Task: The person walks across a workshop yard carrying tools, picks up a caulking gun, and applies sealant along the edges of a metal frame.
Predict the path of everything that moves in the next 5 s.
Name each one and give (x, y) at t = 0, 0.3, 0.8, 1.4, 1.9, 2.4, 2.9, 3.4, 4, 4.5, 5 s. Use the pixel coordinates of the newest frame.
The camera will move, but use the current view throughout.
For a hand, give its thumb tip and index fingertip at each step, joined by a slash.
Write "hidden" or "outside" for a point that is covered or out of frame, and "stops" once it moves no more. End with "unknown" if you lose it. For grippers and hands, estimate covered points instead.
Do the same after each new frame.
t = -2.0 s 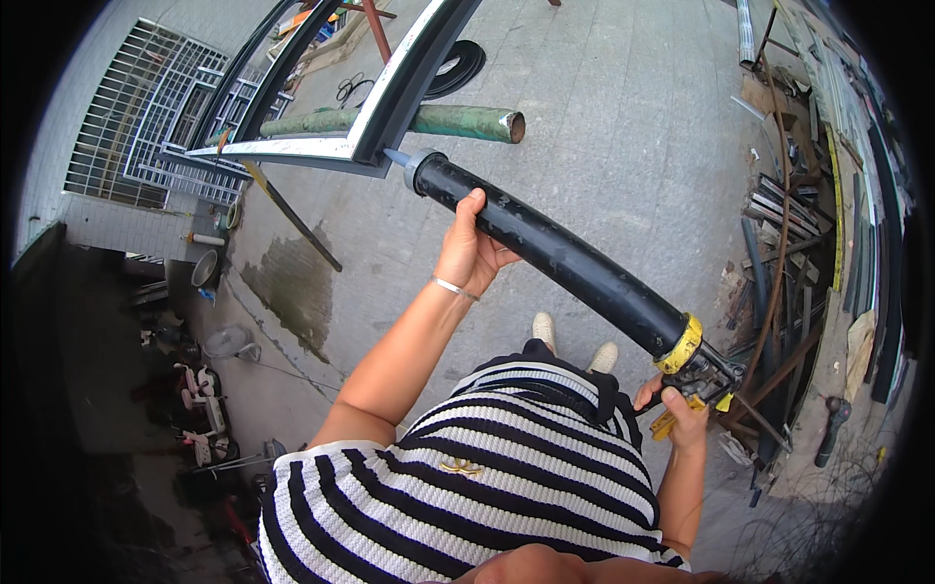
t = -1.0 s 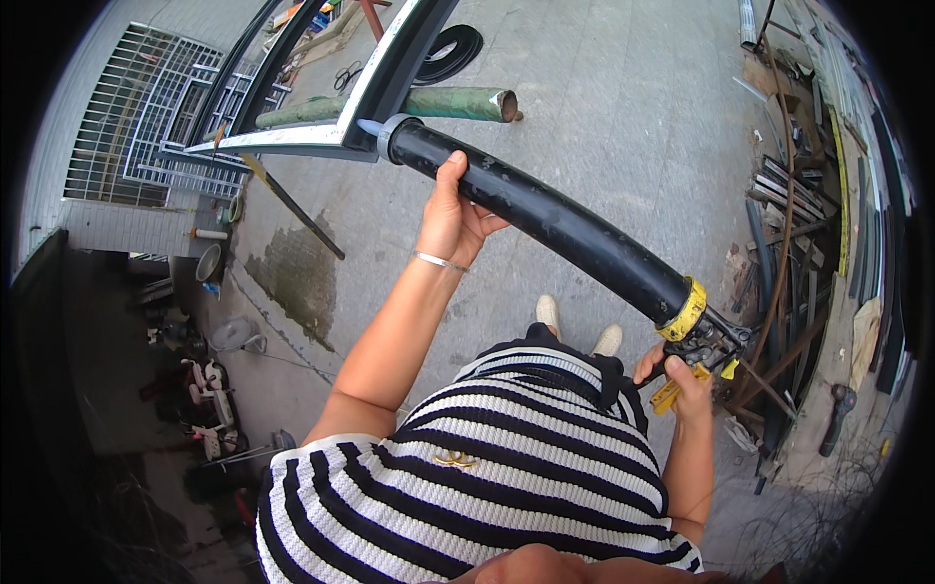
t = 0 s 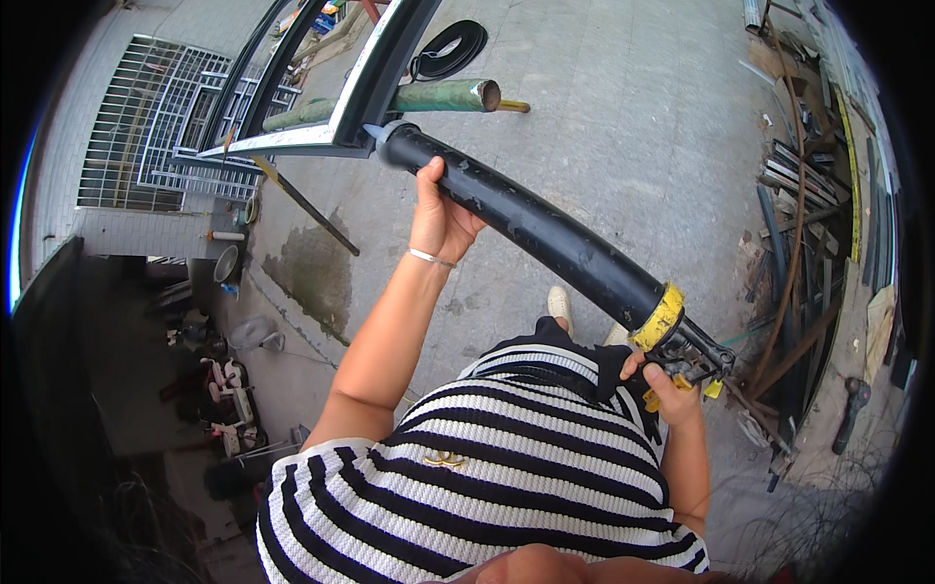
black caulking gun with yellow collar: (552, 234) (584, 231) (663, 187) (713, 33) outside outside outside outside outside outside outside
left hand: (434, 155)/(473, 166) (477, 161)/(512, 175) (581, 111)/(601, 135) outside/(662, 3) outside outside outside outside outside outside outside
right hand: (648, 367)/(640, 357) (691, 364)/(674, 361) (758, 334)/(742, 332) (807, 144)/(795, 148) (769, 66)/(760, 75) (753, 3)/(748, 9) outside outside outside outside outside

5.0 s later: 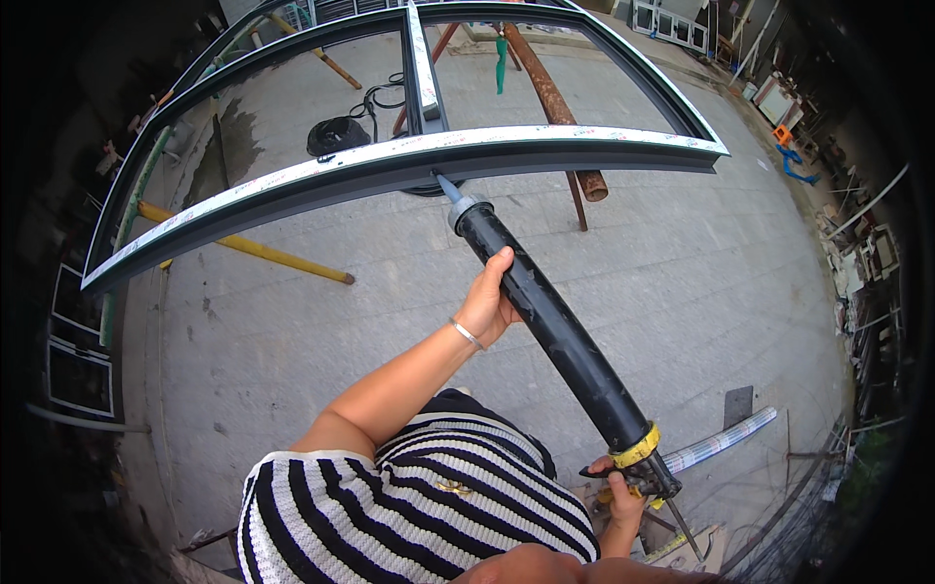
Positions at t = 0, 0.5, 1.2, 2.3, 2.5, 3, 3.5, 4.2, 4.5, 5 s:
black caulking gun with yellow collar: (565, 336) (562, 339) (558, 342) (570, 329) (561, 339) (546, 340) (546, 338) (532, 345) stops
left hand: (504, 247)/(526, 269) (503, 246)/(526, 267) (485, 247)/(522, 271) (478, 234)/(530, 257) (474, 239)/(527, 260) (485, 235)/(527, 262) (498, 236)/(521, 261) (482, 240)/(512, 264) (465, 239)/(512, 264) (474, 240)/(515, 266)
right hand: (609, 474)/(604, 464) (605, 478)/(599, 475) (608, 485)/(613, 480) (649, 474)/(660, 464) (637, 478)/(648, 466) (591, 478)/(601, 461) (569, 466)/(574, 456) (560, 464)/(570, 454) (555, 468)/(562, 458) (562, 460)/(571, 452)

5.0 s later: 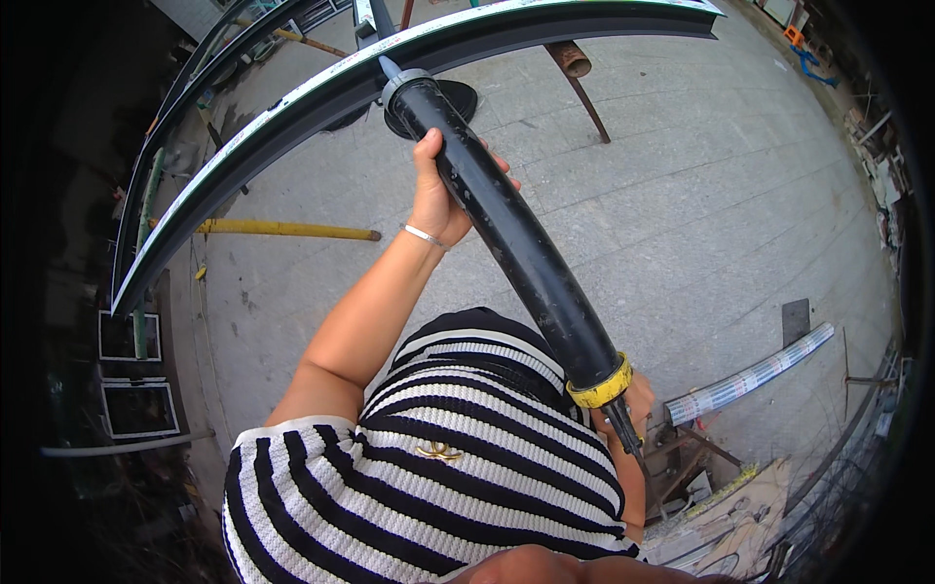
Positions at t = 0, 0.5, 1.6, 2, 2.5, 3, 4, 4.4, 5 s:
black caulking gun with yellow collar: (519, 238) (547, 240) (779, 169) (770, 161) (766, 167) (773, 168) (775, 163) (768, 172) (763, 175)
left hand: (422, 125)/(485, 148) (448, 119)/(502, 141) (762, 92)/(758, 121) (758, 87)/(756, 116) (753, 79)/(757, 106) (756, 84)/(757, 111) (759, 83)/(754, 105) (752, 97)/(747, 114) (746, 97)/(742, 118)
right hand: (593, 382)/(604, 372) (621, 379)/(631, 361) (782, 310)/(771, 303) (790, 302)/(778, 298) (778, 312)/(770, 302) (785, 299)/(774, 291) (794, 294)/(780, 292) (785, 300)/(774, 295) (777, 304)/(767, 301)

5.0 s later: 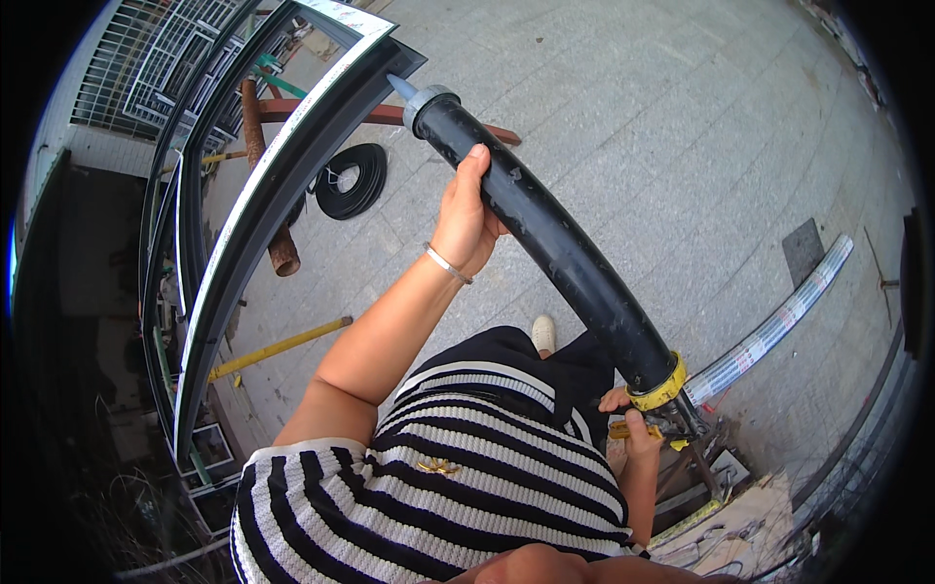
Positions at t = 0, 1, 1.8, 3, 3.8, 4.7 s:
black caulking gun with yellow collar: (562, 245) (566, 245) (570, 244) (564, 254) (593, 222) (594, 44)
left hand: (475, 144)/(507, 163) (478, 137)/(509, 145) (471, 139)/(506, 155) (460, 145)/(517, 169) (465, 131)/(531, 141) (525, 33)/(543, 42)
right hand: (627, 413)/(623, 400) (627, 415)/(622, 400) (642, 417)/(637, 401) (620, 418)/(626, 410) (694, 383)/(701, 359) (741, 71)/(732, 86)

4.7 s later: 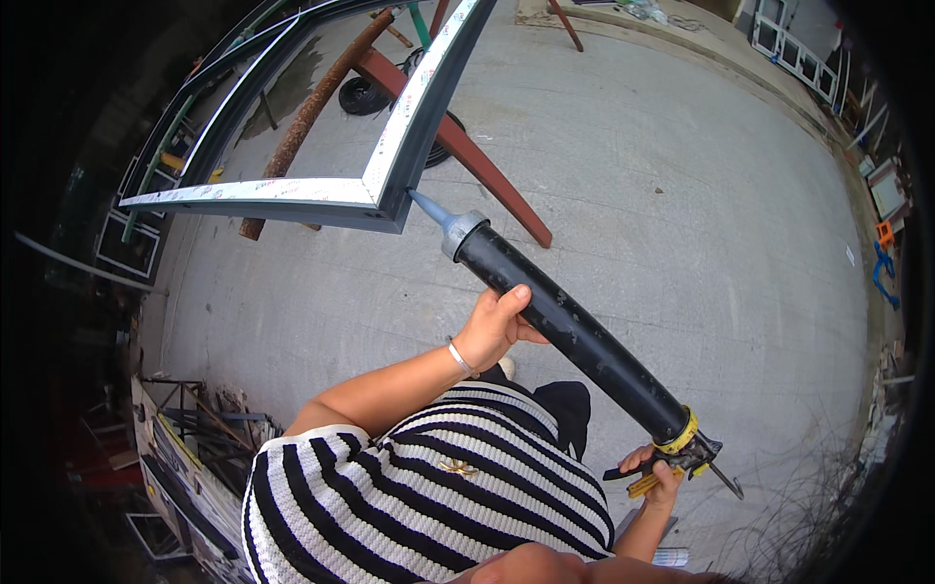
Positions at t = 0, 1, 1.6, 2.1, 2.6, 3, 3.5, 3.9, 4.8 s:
black caulking gun with yellow collar: (581, 333) (604, 271) (605, 270) (600, 273) (602, 298) (601, 299) (606, 294) (614, 296) (606, 274)
left hand: (523, 285)/(543, 292) (513, 228)/(530, 236) (509, 229)/(527, 235) (504, 234)/(525, 238) (475, 253)/(525, 243) (481, 246)/(527, 241) (480, 242)/(527, 237) (491, 237)/(535, 235) (482, 214)/(514, 223)
right hand: (659, 465)/(646, 457) (710, 348)/(696, 353) (709, 346)/(696, 347) (708, 347)/(694, 348) (705, 355)/(702, 342) (697, 363)/(692, 347) (701, 356)/(700, 345) (704, 359)/(701, 345) (697, 352)/(693, 343)

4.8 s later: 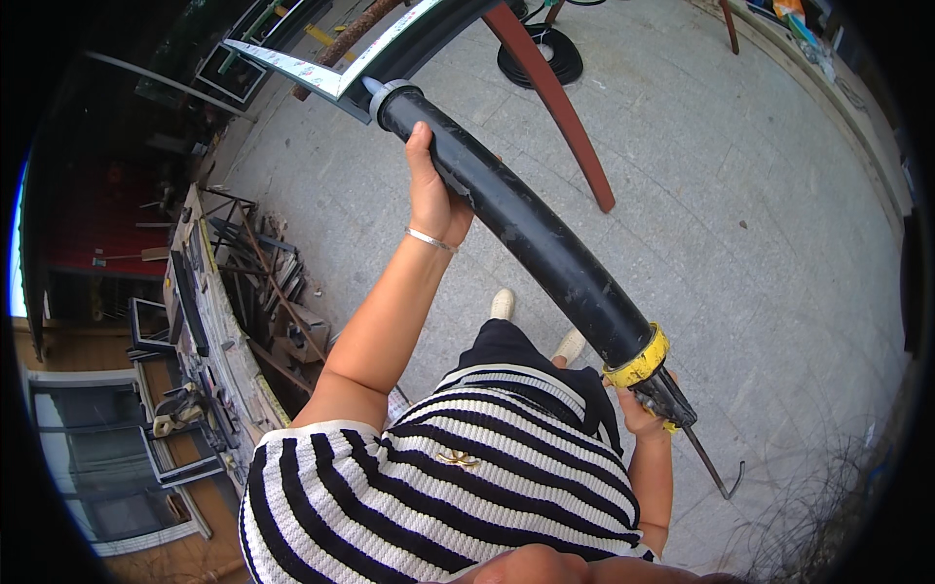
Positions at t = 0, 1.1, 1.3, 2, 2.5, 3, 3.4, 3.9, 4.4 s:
black caulking gun with yellow collar: (533, 234) (522, 244) (522, 240) (531, 246) (532, 242) (532, 249) (535, 230) (625, 194) (725, 66)
left hand: (409, 124)/(466, 146) (394, 134)/(458, 150) (397, 135)/(460, 152) (402, 139)/(465, 157) (397, 132)/(462, 149) (396, 140)/(463, 152) (396, 130)/(461, 142) (498, 82)/(539, 107) outside/(675, 19)
right hand: (612, 385)/(619, 373) (610, 389)/(617, 373) (610, 385)/(615, 368) (620, 388)/(627, 363) (621, 382)/(624, 358) (627, 376)/(632, 357) (634, 365)/(639, 345) (696, 341)/(698, 319) (784, 205)/(772, 198)

